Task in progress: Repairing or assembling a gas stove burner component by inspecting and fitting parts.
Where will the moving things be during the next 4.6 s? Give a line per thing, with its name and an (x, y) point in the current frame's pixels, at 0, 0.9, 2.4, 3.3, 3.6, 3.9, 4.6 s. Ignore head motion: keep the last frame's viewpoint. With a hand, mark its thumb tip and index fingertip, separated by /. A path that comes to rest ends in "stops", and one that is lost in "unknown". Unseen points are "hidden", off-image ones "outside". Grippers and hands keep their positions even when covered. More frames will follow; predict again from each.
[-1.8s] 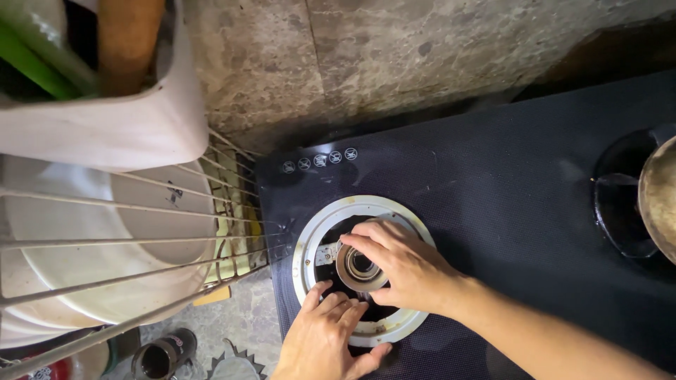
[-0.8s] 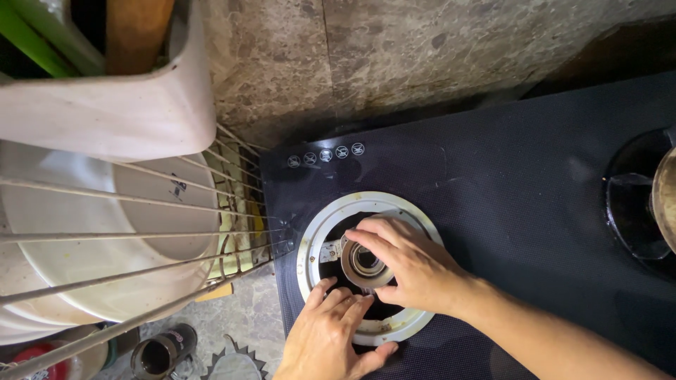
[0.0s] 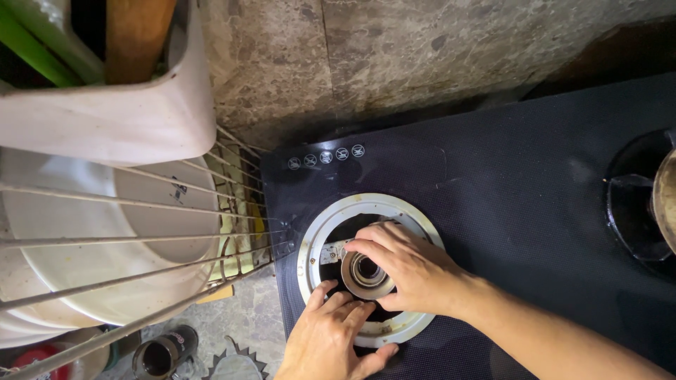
left hand: (392, 351)/(370, 306) (392, 352)/(369, 305) (358, 312)/(343, 288) (371, 291)/(365, 238) (370, 293)/(366, 238) (378, 300)/(368, 235) (373, 307)/(375, 233)
right hand: (378, 298)/(350, 244) (380, 308)/(353, 242) (374, 291)/(360, 230) (384, 372)/(381, 312) (385, 374)/(381, 317) (389, 372)/(382, 316) (395, 374)/(383, 318)

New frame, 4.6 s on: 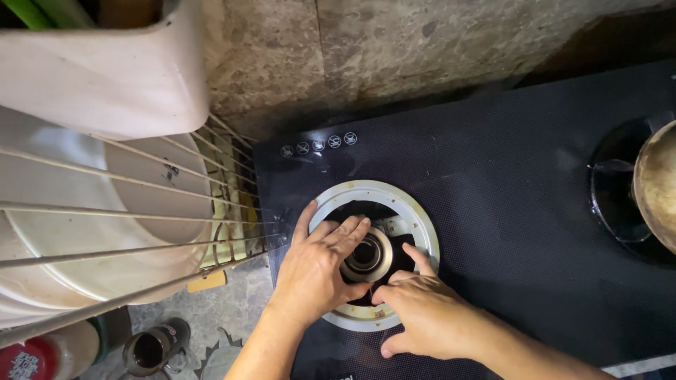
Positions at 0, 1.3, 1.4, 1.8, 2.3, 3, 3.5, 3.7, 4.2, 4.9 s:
left hand: (365, 293)/(366, 219) (358, 290)/(350, 197) (359, 289)/(348, 198) (360, 288)/(351, 202) (364, 290)/(357, 203) (371, 294)/(353, 201) (373, 297)/(358, 211) (366, 288)/(340, 224) (366, 286)/(343, 230) (314, 284)/(293, 253)
right hand: (387, 358)/(374, 304) (382, 277)/(360, 221) (383, 276)/(362, 220) (381, 276)/(364, 221) (377, 285)/(366, 225) (384, 285)/(367, 226) (383, 284)/(370, 224) (381, 282)/(365, 220) (379, 281)/(362, 221) outside

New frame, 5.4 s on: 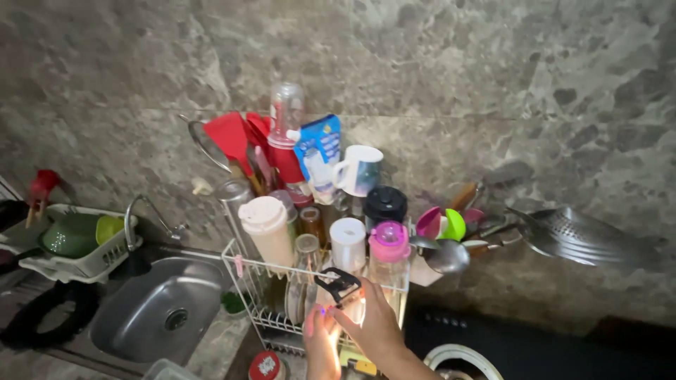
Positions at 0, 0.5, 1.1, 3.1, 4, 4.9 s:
tan LED work light with black stand: (340, 292) (335, 291) (334, 297) (356, 273) (335, 294) (322, 293)
left hand: (315, 312)/(317, 303) (322, 305)/(344, 291) (318, 300)/(327, 283) (333, 357)/(340, 341) (324, 278)/(322, 278) (314, 283)/(321, 275)
right hand: (333, 313)/(357, 276) (317, 296)/(347, 274) (309, 287)/(337, 282) (312, 272)/(319, 265) (332, 269)/(339, 276) (317, 270)/(320, 274)

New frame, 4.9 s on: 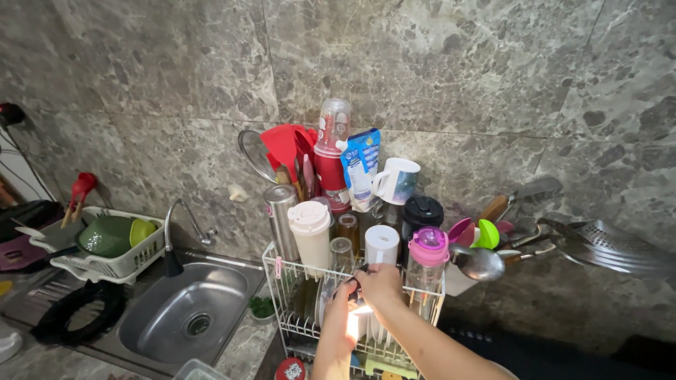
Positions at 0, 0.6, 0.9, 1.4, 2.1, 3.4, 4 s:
tan LED work light with black stand: (356, 296) (458, 354) outside (566, 349) (527, 337) (534, 342) (513, 346)
left hand: (350, 285)/(355, 278) outside/(431, 317) outside/(538, 347) (484, 355)/(485, 340) (478, 378)/(478, 366) (488, 379)/(488, 379) (479, 368)/(478, 363)
right hand: (354, 272)/(356, 277) (448, 371)/(452, 322) outside/(558, 364) (591, 371)/(588, 345) (547, 351)/(542, 329) (556, 348)/(553, 332) (536, 348)/(531, 337)

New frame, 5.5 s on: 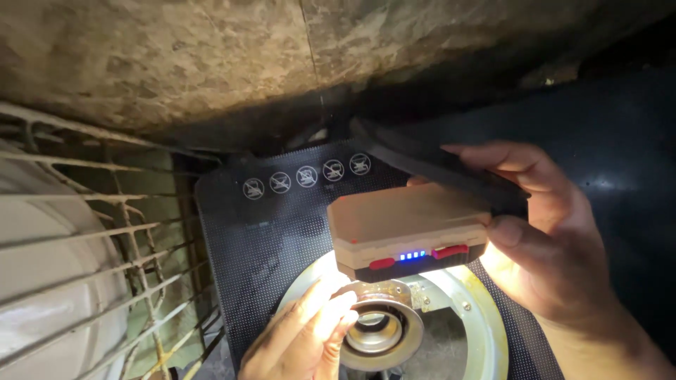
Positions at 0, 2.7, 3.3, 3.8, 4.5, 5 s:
round metal burner body: (377, 329) hidden hidden hidden (400, 355) (399, 352)
tan LED work light with black stand: (412, 224) hidden hidden hidden (399, 198) (402, 202)

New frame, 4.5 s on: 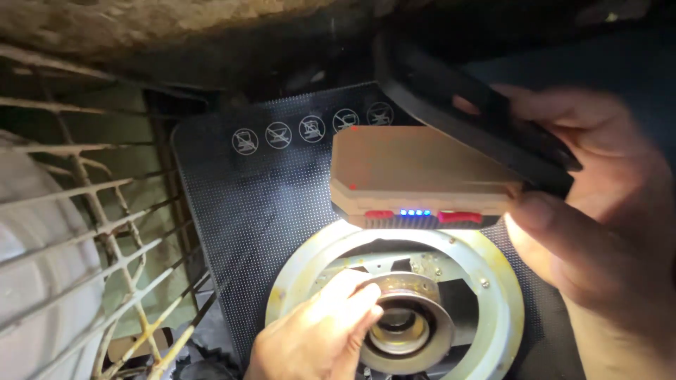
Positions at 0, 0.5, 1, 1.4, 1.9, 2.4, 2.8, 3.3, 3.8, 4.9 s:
round metal burner body: (405, 327) (407, 334) (430, 337) (413, 339) (428, 348) (404, 340) (402, 336) (417, 342) (406, 340) (404, 332)
left hand: (374, 314)/(372, 290) (381, 318)/(378, 288) (400, 332)/(406, 300) (376, 329)/(386, 298) (417, 362)/(418, 313) (393, 350)/(399, 299) (391, 350)/(390, 289) (409, 352)/(422, 301) (398, 352)/(410, 295) (394, 341)/(399, 291)
right hand: (514, 204)/(527, 122) (519, 207)/(520, 115) (515, 208)/(516, 125) (514, 210)/(519, 127) (508, 201)/(516, 118) (505, 202)/(512, 122) (513, 203)/(517, 114) (512, 202)/(516, 108) (514, 207)/(517, 118) (513, 202)/(517, 118)

